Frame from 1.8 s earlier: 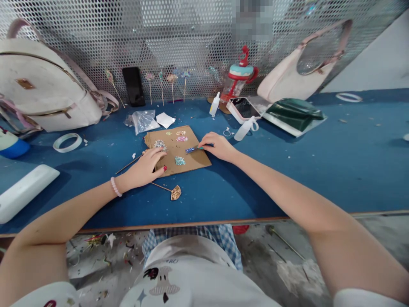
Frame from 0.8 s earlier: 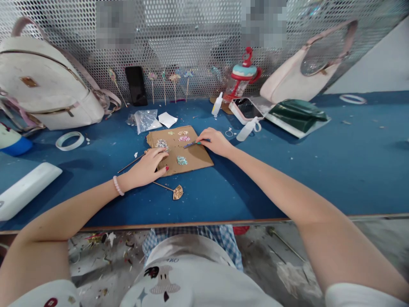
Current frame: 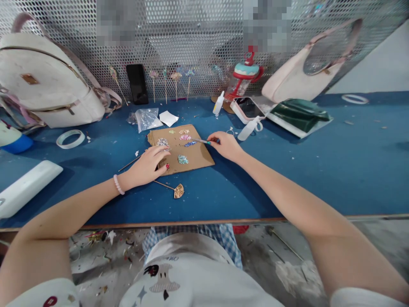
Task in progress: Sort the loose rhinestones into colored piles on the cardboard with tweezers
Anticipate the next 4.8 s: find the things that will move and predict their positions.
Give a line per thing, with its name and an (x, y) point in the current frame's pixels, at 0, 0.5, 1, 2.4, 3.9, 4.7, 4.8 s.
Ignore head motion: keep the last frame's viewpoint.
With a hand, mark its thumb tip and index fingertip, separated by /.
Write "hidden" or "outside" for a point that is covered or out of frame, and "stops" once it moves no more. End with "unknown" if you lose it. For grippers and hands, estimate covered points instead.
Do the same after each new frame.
metal tweezers: (202, 142) (203, 143) (201, 145) (191, 150) (191, 149) (196, 149) (196, 149)
right hand: (210, 143)/(206, 143) (207, 144)/(200, 145) (206, 147)/(196, 148) (197, 152)/(189, 154) (198, 153)/(190, 154) (202, 151)/(193, 152) (203, 150)/(194, 152)

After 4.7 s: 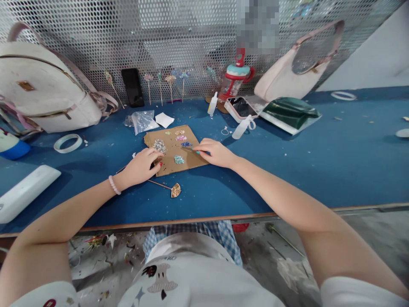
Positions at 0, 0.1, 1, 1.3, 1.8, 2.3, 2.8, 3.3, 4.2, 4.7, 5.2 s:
metal tweezers: (192, 149) (192, 149) (197, 148) (197, 148) (198, 140) (198, 140) (200, 143) (200, 142) (202, 145) (198, 144) (189, 153)
right hand: (198, 151)/(189, 153) (199, 150)/(190, 152) (204, 149)/(195, 151) (204, 149)/(196, 151) (206, 142)/(197, 143) (207, 141)/(200, 143) (212, 140)/(209, 143) (209, 140)/(205, 142) (209, 142)/(206, 144) (204, 141)/(201, 143) (197, 150)/(196, 154)

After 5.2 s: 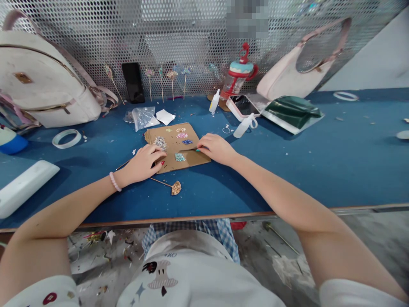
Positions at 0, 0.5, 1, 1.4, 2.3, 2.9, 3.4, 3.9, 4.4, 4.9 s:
metal tweezers: (190, 150) (179, 149) (177, 151) (178, 152) (175, 159) (181, 159) (187, 156) (194, 154) (183, 158) (192, 154)
pile of turquoise rhinestones: (180, 157) (180, 157) (180, 157) (180, 157) (181, 157) (184, 156) (188, 154) (193, 150) stops
right hand: (197, 148)/(197, 151) (188, 147)/(184, 151) (185, 148)/(182, 153) (188, 149)/(184, 153) (184, 164)/(185, 166) (189, 163)/(189, 168) (195, 161)/(196, 166) (200, 159)/(201, 164) (191, 163)/(193, 168) (197, 159)/(199, 163)

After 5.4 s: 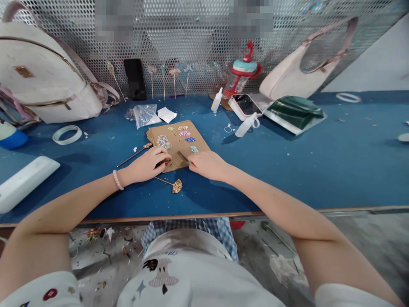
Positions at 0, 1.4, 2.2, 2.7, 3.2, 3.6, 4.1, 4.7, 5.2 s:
metal tweezers: (185, 157) (196, 158) (198, 157) (187, 158) (192, 154) (193, 153) (190, 151) (200, 147) (195, 143)
right hand: (191, 162)/(194, 167) (203, 166)/(209, 172) (205, 165)/(212, 171) (193, 163)/(199, 169) (197, 160)/(202, 167) (196, 159)/(201, 166) (193, 156)/(197, 163) (208, 150)/(211, 155) (205, 141)/(200, 144)

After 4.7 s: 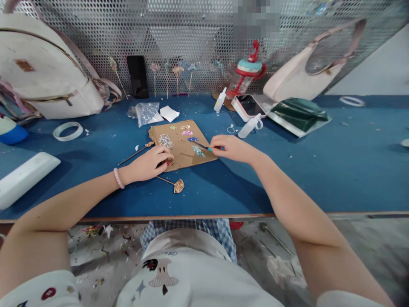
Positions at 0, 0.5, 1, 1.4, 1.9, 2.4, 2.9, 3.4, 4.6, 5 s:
metal tweezers: (203, 147) (198, 143) (196, 145) (206, 145) (208, 150) (207, 151) (206, 151) (217, 155) (211, 154) (209, 151)
right hand: (211, 150)/(214, 155) (208, 140)/(202, 144) (205, 141)/(199, 146) (213, 140)/(208, 145) (214, 150)/(213, 157) (214, 149)/(213, 156) (213, 148)/(208, 153) (227, 151)/(223, 154) (220, 150)/(217, 153) (218, 149)/(216, 152)

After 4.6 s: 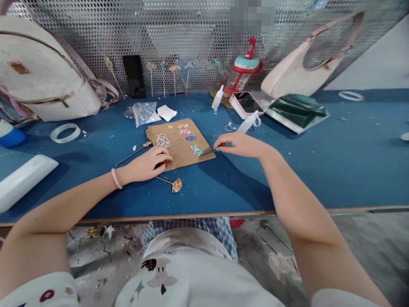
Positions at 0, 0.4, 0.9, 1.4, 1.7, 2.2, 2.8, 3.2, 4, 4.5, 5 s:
metal tweezers: (208, 153) (207, 150) (202, 155) (201, 154) (200, 152) (199, 146) (197, 146) (193, 156) (192, 152) (197, 149) (198, 147)
right hand: (218, 149)/(214, 152) (215, 148)/(213, 150) (209, 152)/(210, 155) (209, 151)/(209, 155) (208, 149)/(209, 154) (208, 145)/(208, 149) (206, 148)/(204, 149) (203, 158)/(206, 160) (200, 156)/(201, 161) (204, 154)/(205, 159) (206, 154)/(209, 157)

